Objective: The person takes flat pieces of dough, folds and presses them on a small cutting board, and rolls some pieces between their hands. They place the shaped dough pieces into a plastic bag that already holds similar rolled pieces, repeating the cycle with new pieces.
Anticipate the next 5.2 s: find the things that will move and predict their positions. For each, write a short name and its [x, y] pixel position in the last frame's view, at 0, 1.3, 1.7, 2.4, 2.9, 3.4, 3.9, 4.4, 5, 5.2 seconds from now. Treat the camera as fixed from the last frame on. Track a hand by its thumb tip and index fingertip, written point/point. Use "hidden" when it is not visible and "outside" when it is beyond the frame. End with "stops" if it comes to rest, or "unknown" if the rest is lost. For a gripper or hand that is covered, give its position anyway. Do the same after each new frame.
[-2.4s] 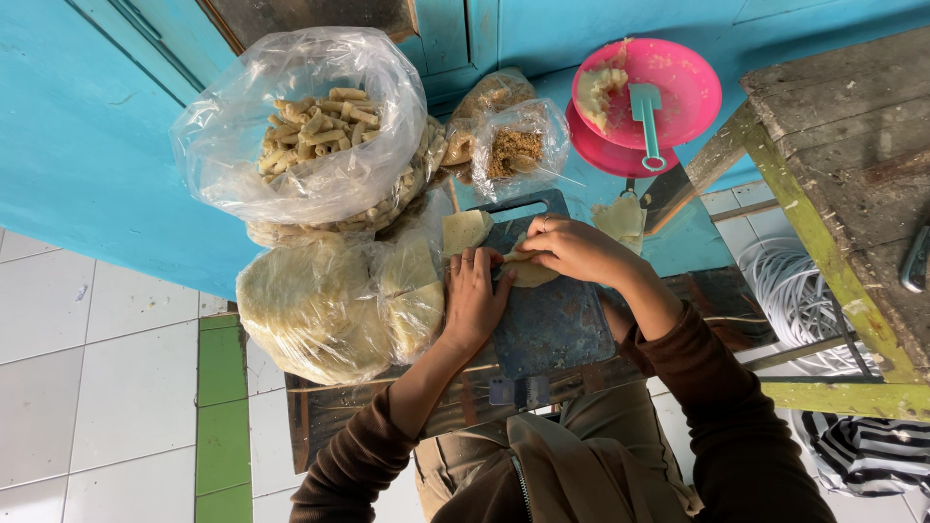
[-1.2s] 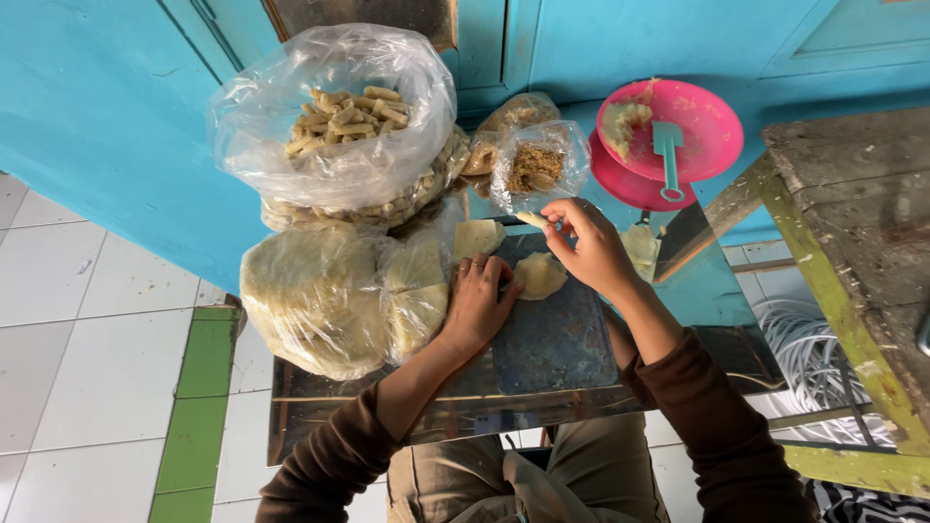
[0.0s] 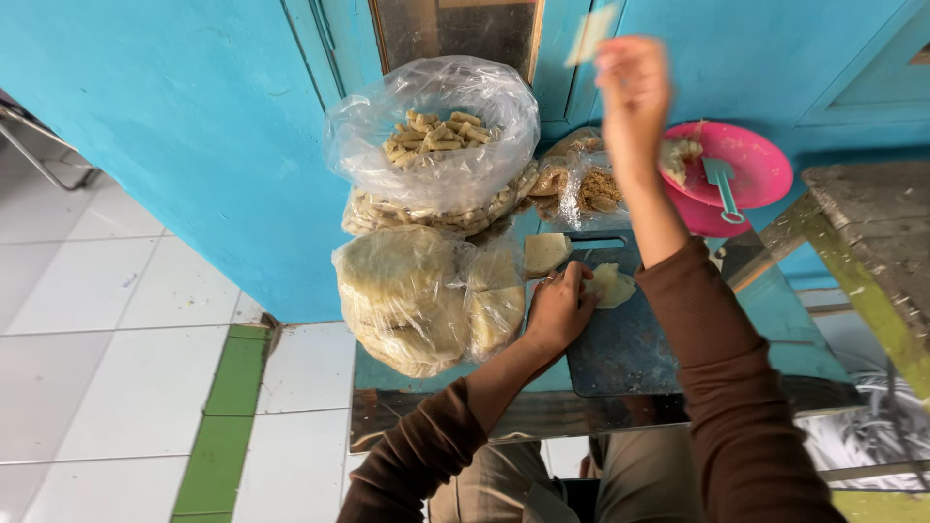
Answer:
clear plastic spoon: hidden [597, 214] [583, 220] [623, 279] [617, 298] [625, 266] [609, 220] stops
left hand: [598, 295]/[586, 274] [550, 318]/[539, 294] [557, 318]/[546, 294] [579, 314]/[562, 286] [589, 316]/[568, 282] [597, 320]/[571, 286] [587, 323]/[571, 281] [568, 329]/[566, 315] [571, 310]/[566, 304] [571, 305]/[566, 297]
right hand: [601, 55]/[612, 46] [614, 223]/[614, 217] [597, 221]/[596, 216] [660, 292]/[653, 283] [654, 306]/[650, 295] [668, 280]/[666, 270] [610, 275]/[624, 273] [605, 316]/[612, 309] [585, 316]/[587, 309] [584, 315]/[587, 306]

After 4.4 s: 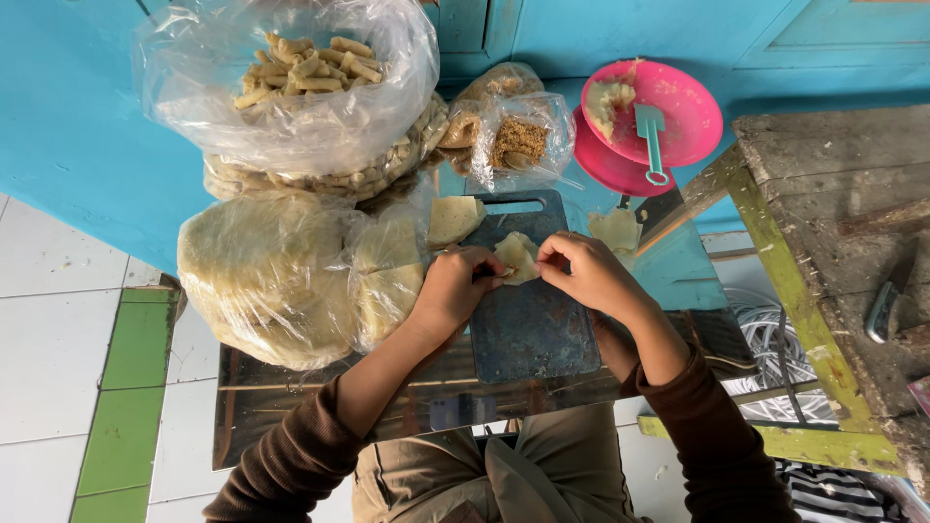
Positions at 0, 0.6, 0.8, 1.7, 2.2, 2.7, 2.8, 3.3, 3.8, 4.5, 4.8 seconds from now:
left hand: [500, 284]/[498, 270] [503, 264]/[498, 258] [503, 259]/[497, 251] [506, 275]/[499, 265] [495, 268]/[497, 262] [501, 269]/[493, 261] [502, 269]/[499, 265] [499, 265]/[492, 261] [500, 259]/[499, 255] [506, 255]/[488, 246] [500, 274]/[488, 262]
right hand: [538, 269]/[545, 262] [518, 271]/[519, 263] [516, 269]/[520, 260] [522, 271]/[519, 262] [516, 268]/[519, 262] [519, 275]/[520, 268] [520, 277]/[518, 269] [515, 268]/[517, 261] [523, 261]/[524, 254] [531, 266]/[522, 261] [549, 272]/[520, 247]

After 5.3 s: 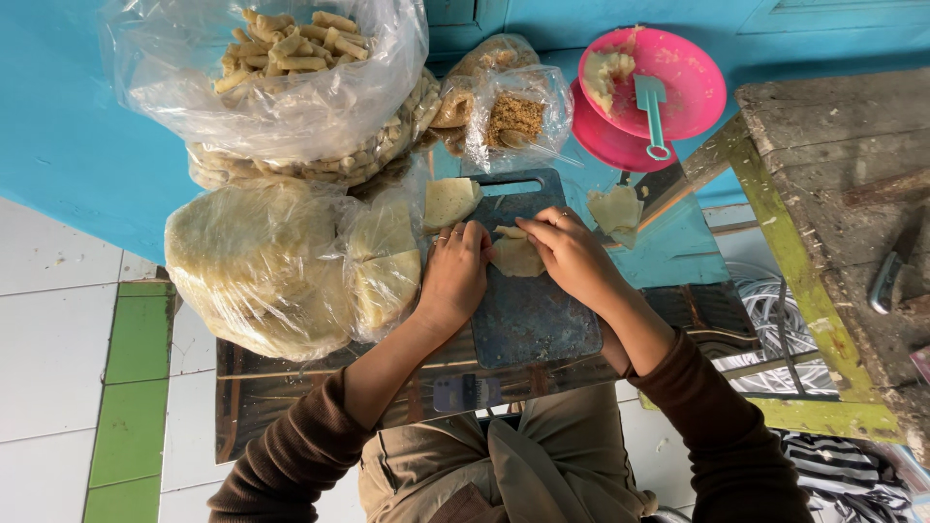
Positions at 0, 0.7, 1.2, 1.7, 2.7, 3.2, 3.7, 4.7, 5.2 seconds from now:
thin dough wrapper: [510, 231] [574, 60] hidden hidden hidden hidden hidden hidden hidden
clear plastic spoon: [535, 147] [535, 147] [535, 147] [535, 147] [525, 148] [534, 139] [554, 205] [556, 251] [540, 122]
left hand: [488, 249]/[481, 243] [516, 237]/[500, 222] [508, 241]/[502, 217] [492, 260]/[495, 224] [503, 268]/[481, 254] [508, 268]/[488, 251] [511, 259]/[495, 231] [534, 270]/[504, 222] [535, 273]/[509, 232]
right hand: [531, 240]/[519, 221] [603, 80]/[605, 75] [549, 90]/[551, 75] [551, 160]/[560, 138] [539, 154]/[541, 142] [553, 146]/[552, 136] [596, 218]/[592, 205] [604, 259]/[604, 245] [560, 130]/[567, 107]

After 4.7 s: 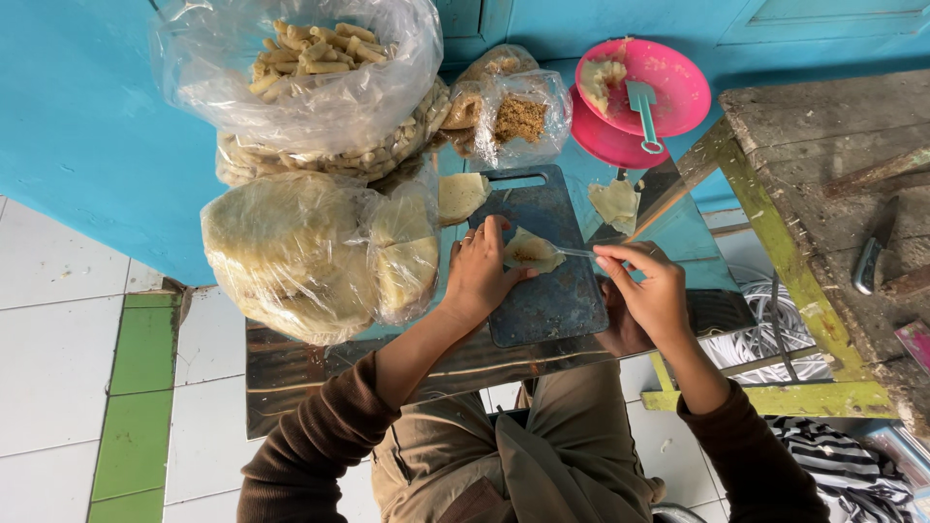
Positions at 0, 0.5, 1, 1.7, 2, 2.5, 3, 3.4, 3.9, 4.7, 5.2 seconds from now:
clear plastic spoon: [557, 250] [538, 130] [534, 151] stops
left hand: [534, 274]/[504, 228] [535, 276]/[509, 237] [525, 275]/[502, 242] [503, 282]/[492, 245] [503, 293]/[499, 266] [503, 263]/[497, 257] [504, 280]/[506, 264] [513, 281]/[502, 267] [508, 255]/[493, 250] [517, 272]/[504, 270] [517, 275]/[509, 268]
right hand: [601, 260]/[601, 247] [555, 140]/[561, 119] [539, 272]/[550, 258] [528, 269]/[530, 244] [524, 269]/[522, 256] [511, 268]/[518, 260] [525, 278]/[533, 262] [523, 264]/[531, 258] [522, 266]/[529, 254] [534, 279]/[544, 266] [535, 277]/[539, 266]

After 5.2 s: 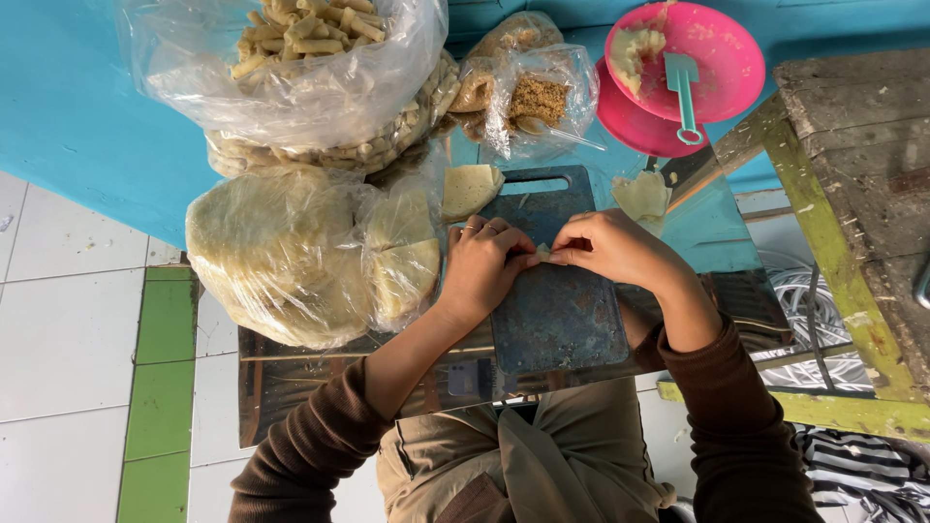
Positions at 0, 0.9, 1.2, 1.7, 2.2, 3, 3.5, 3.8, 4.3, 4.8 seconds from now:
thin dough wrapper: [542, 254] [549, 238] [562, 222] outside hidden hidden hidden hidden hidden hidden
left hand: [533, 260]/[526, 253] [510, 241]/[509, 214] [523, 235]/[520, 208] [535, 225]/[529, 198] [522, 222]/[526, 199] [524, 224]/[524, 201] [520, 232]/[517, 205] [519, 235]/[514, 205] [519, 235]/[514, 205] [575, 274]/[560, 253]
right hand: [553, 263]/[558, 251] [566, 248]/[554, 226] [581, 226]/[575, 203] outside [588, 229]/[559, 212] [576, 182]/[549, 172] [571, 190]/[546, 183] [567, 195]/[540, 192] [568, 205]/[548, 207] [540, 176]/[533, 139]

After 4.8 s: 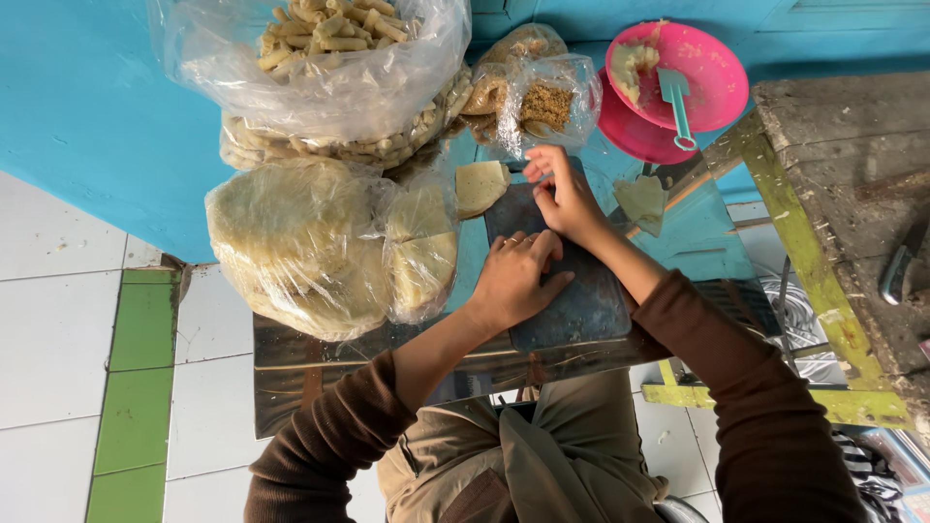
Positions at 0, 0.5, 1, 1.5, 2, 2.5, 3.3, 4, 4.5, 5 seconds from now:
stack of cut dough wrappers: [481, 187] [474, 171] [517, 189] [500, 206] [497, 210] [472, 198] [471, 195] [498, 197] [485, 203] [471, 195]
thin dough sheet: hidden hidden hidden hidden [515, 206] [548, 179] [525, 205] [529, 217] stops
thin dough sheet: hidden hidden hidden hidden hidden hidden hidden hidden [497, 206] [534, 189]
left hand: [566, 279]/[552, 259] [575, 260]/[557, 257] [528, 214]/[523, 195] [512, 239]/[487, 184] [477, 208]/[495, 198] [447, 208]/[458, 191] [446, 205]/[457, 185] [452, 213]/[476, 189] [456, 212]/[471, 194] [440, 206]/[451, 189]
right hand: [532, 185]/[527, 149] [477, 206]/[439, 166] [536, 177]/[567, 109] [495, 217]/[534, 141] [516, 191]/[532, 134] [557, 160]/[584, 105] [524, 193]/[530, 142] [492, 220]/[515, 163] [506, 206]/[527, 152] [544, 172]/[553, 138]

